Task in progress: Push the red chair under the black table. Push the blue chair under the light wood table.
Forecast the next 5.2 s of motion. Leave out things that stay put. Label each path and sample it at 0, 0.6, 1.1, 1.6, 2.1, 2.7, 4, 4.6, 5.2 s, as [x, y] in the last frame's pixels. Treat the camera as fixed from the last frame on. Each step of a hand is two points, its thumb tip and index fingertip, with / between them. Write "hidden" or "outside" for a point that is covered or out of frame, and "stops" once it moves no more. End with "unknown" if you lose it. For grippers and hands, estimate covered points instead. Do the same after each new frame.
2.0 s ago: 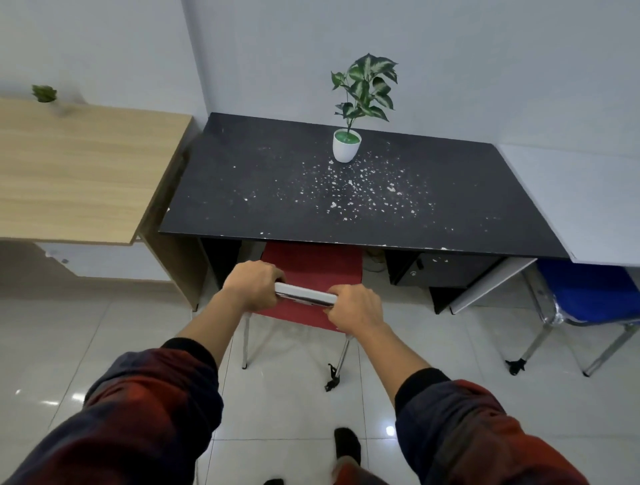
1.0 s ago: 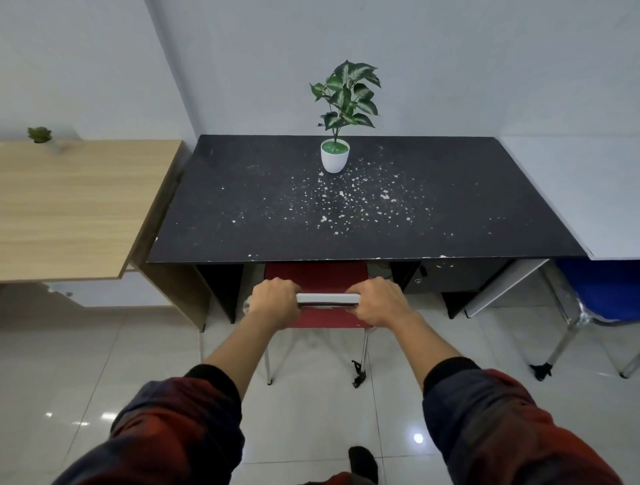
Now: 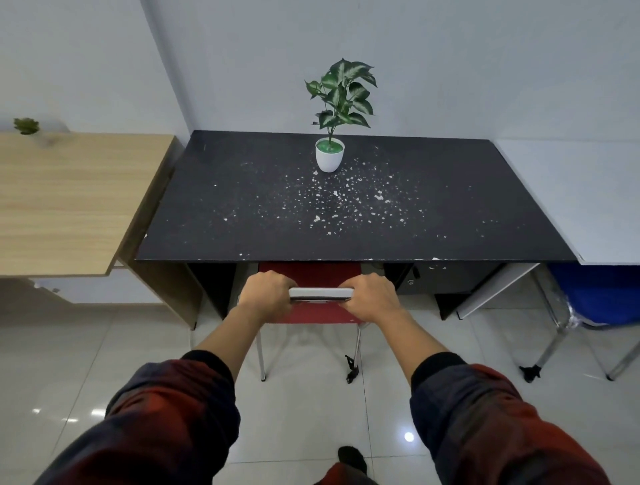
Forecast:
left hand: [292, 298]/[294, 295] [292, 302]/[299, 298] [291, 303]/[301, 297] [316, 334]/[292, 282] [364, 364]/[354, 316] [288, 427]/[282, 395] outside unknown
right hand: [341, 299]/[336, 291] [343, 304]/[339, 296] [346, 304]/[342, 296] [336, 333]/[367, 280] [366, 356]/[389, 324] [304, 408]/[319, 378] outside unknown

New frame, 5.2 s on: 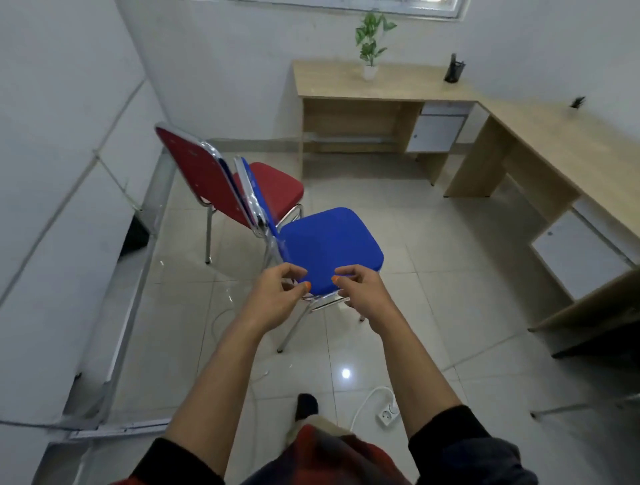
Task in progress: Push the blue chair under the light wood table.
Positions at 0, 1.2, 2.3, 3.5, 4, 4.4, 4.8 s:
blue padded chair with chrome frame: [305, 245] [308, 236] [324, 238] [359, 232] [371, 230] [382, 228] [385, 226]
left hand: [309, 281]/[308, 272] [234, 170]/[238, 166] [255, 180]/[262, 177] [318, 185]/[317, 182] [340, 186]/[342, 185] [362, 188]/[363, 187] [371, 182]/[370, 181]
right hand: [334, 277]/[336, 273] [239, 196]/[255, 190] [254, 182]/[268, 193] [325, 191]/[337, 194] [352, 190]/[363, 196] [377, 194]/[386, 197] [385, 191]/[395, 196]

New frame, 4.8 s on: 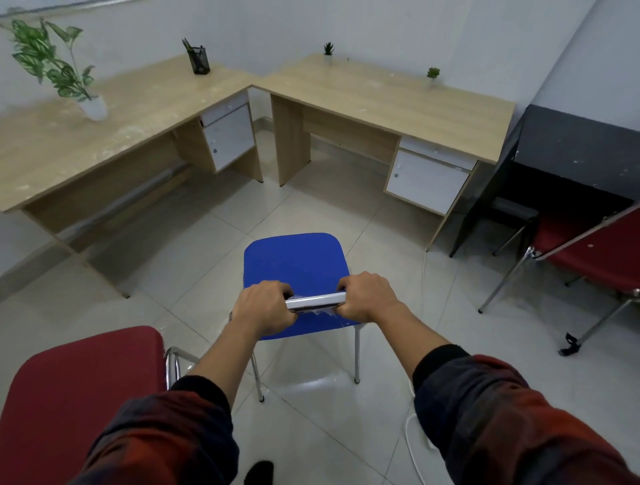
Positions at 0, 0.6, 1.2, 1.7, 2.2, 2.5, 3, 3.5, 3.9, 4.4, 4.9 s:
blue padded chair with chrome frame: [298, 285] [259, 259] [253, 237] [258, 222] [271, 216] [286, 208] [305, 201] [305, 191] [310, 183] [300, 164] [277, 144]
left hand: [297, 304]/[292, 301] [248, 277]/[249, 269] [236, 248]/[239, 244] [237, 226]/[241, 225] [262, 231]/[265, 228] [263, 222]/[269, 218] [296, 214]/[300, 213] [281, 204]/[288, 204] [296, 193]/[304, 191] [288, 173]/[292, 173] [260, 152]/[266, 151]
right hand: [327, 302]/[338, 293] [279, 281]/[294, 273] [266, 254]/[276, 246] [262, 231]/[275, 232] [289, 229]/[297, 229] [287, 221]/[299, 221] [326, 212]/[328, 206] [312, 202]/[316, 197] [327, 191]/[330, 187] [314, 173]/[320, 170] [279, 156]/[289, 154]

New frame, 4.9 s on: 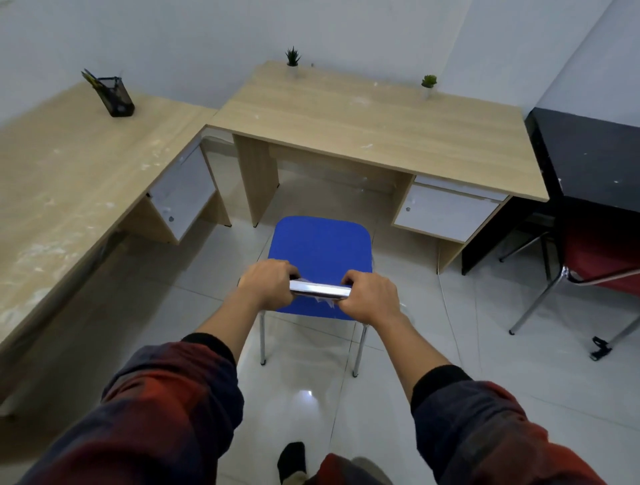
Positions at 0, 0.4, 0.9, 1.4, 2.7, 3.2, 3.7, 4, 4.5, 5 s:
blue padded chair with chrome frame: [319, 272] [310, 266] [304, 246] [307, 224] [333, 184] [316, 170] [306, 164] [288, 166] [297, 171] [297, 164]
left hand: [296, 289]/[300, 280] [300, 281]/[306, 273] [292, 260]/[298, 252] [293, 236]/[298, 230] [316, 196]/[321, 194] [303, 178]/[312, 174] [290, 168]/[297, 166] [252, 167]/[257, 161] [276, 178]/[278, 174] [278, 167]/[282, 161]
right hand: [333, 297]/[344, 286] [340, 290]/[345, 279] [328, 269]/[335, 260] [325, 244]/[336, 237] [345, 199]/[353, 193] [329, 185]/[340, 182] [310, 174]/[328, 177] [272, 177]/[285, 177] [298, 183]/[305, 179] [304, 173]/[307, 168]

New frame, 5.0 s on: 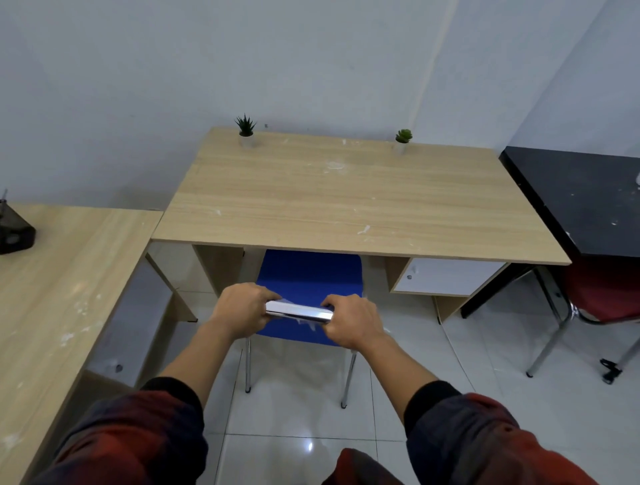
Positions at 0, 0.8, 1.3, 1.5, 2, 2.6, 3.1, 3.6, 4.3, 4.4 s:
blue padded chair with chrome frame: [305, 301] [317, 294] [322, 292] [308, 292] [311, 287] [302, 291] [306, 288] [307, 287] stops
left hand: [280, 311]/[281, 298] [301, 291]/[304, 282] [313, 283]/[320, 276] [282, 290]/[290, 279] [298, 267]/[303, 256] [284, 286]/[285, 279] [289, 274]/[294, 265] [290, 273]/[292, 264] [300, 285]/[294, 259] [310, 284]/[304, 258]
right hand: [321, 318]/[321, 304] [335, 296]/[344, 288] [351, 291]/[356, 285] [331, 294]/[332, 288] [339, 273]/[338, 265] [314, 290]/[326, 285] [325, 282]/[330, 270] [334, 285]/[334, 273] [355, 306]/[379, 277] [360, 308]/[384, 276]

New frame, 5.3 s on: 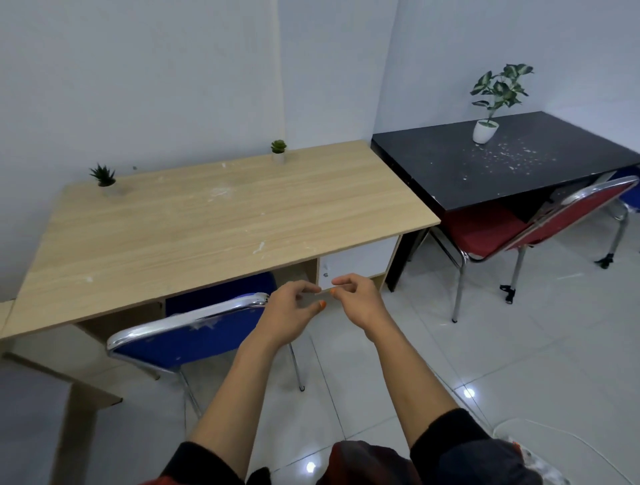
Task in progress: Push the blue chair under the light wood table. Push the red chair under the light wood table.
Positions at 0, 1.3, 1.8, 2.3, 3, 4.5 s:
left hand: [322, 301]/[320, 288] outside outside outside unknown
right hand: [334, 288]/[332, 281] outside outside outside outside unknown

